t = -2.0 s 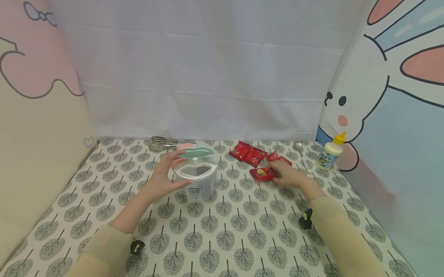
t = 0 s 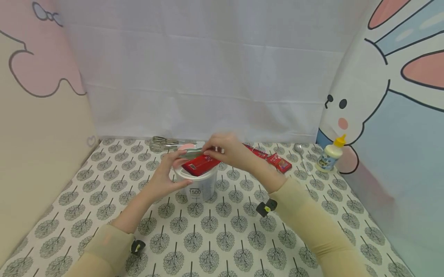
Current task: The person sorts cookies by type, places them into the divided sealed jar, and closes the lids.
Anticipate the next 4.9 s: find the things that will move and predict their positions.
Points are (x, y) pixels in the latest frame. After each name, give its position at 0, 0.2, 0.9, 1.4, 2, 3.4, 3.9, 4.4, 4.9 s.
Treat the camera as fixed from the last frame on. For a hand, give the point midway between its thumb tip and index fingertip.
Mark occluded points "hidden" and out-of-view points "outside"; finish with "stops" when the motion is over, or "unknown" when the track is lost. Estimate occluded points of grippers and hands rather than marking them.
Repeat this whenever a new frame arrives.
red cookie packet: (201, 165) (200, 165) (198, 165) (198, 167) (197, 169) (199, 189) stops
right hand: (203, 154) (201, 159) (201, 157) (196, 162) (200, 166) (225, 160) (270, 152) (279, 162) (279, 162)

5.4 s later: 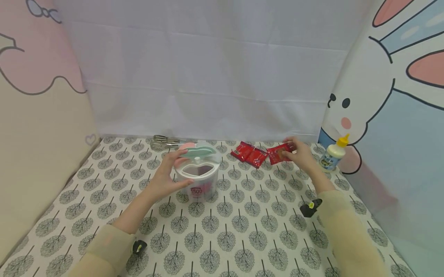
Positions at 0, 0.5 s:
red cookie packet: (280, 153) (269, 140)
right hand: (282, 146) (272, 129)

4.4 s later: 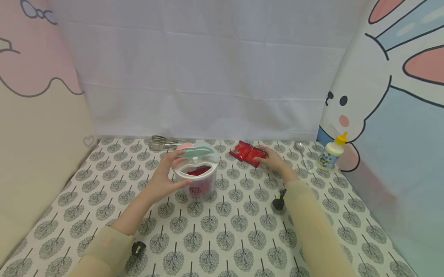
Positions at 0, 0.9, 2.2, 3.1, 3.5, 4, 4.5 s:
red cookie packet: (256, 156) (259, 156) (224, 147) (199, 163) (197, 170) stops
right hand: (256, 152) (258, 153) (227, 145) (201, 162) (199, 175) (210, 169) (239, 145)

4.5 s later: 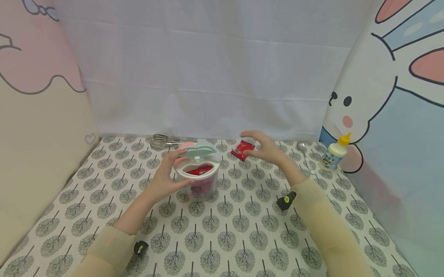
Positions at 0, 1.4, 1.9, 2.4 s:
red cookie packet: (243, 150) (246, 150) (252, 146) (250, 140)
right hand: (241, 145) (246, 151) (250, 147) (249, 138)

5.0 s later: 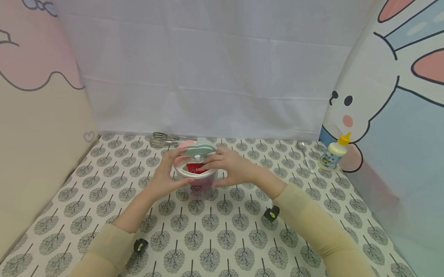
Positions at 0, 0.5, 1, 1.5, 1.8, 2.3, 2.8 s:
mint green flip lid of the jar: (199, 150) (199, 150) (199, 150) (199, 150) (199, 150) (200, 156) (198, 165)
right hand: (205, 179) (206, 176) (204, 173) (203, 179) (202, 178) (209, 162) (208, 173)

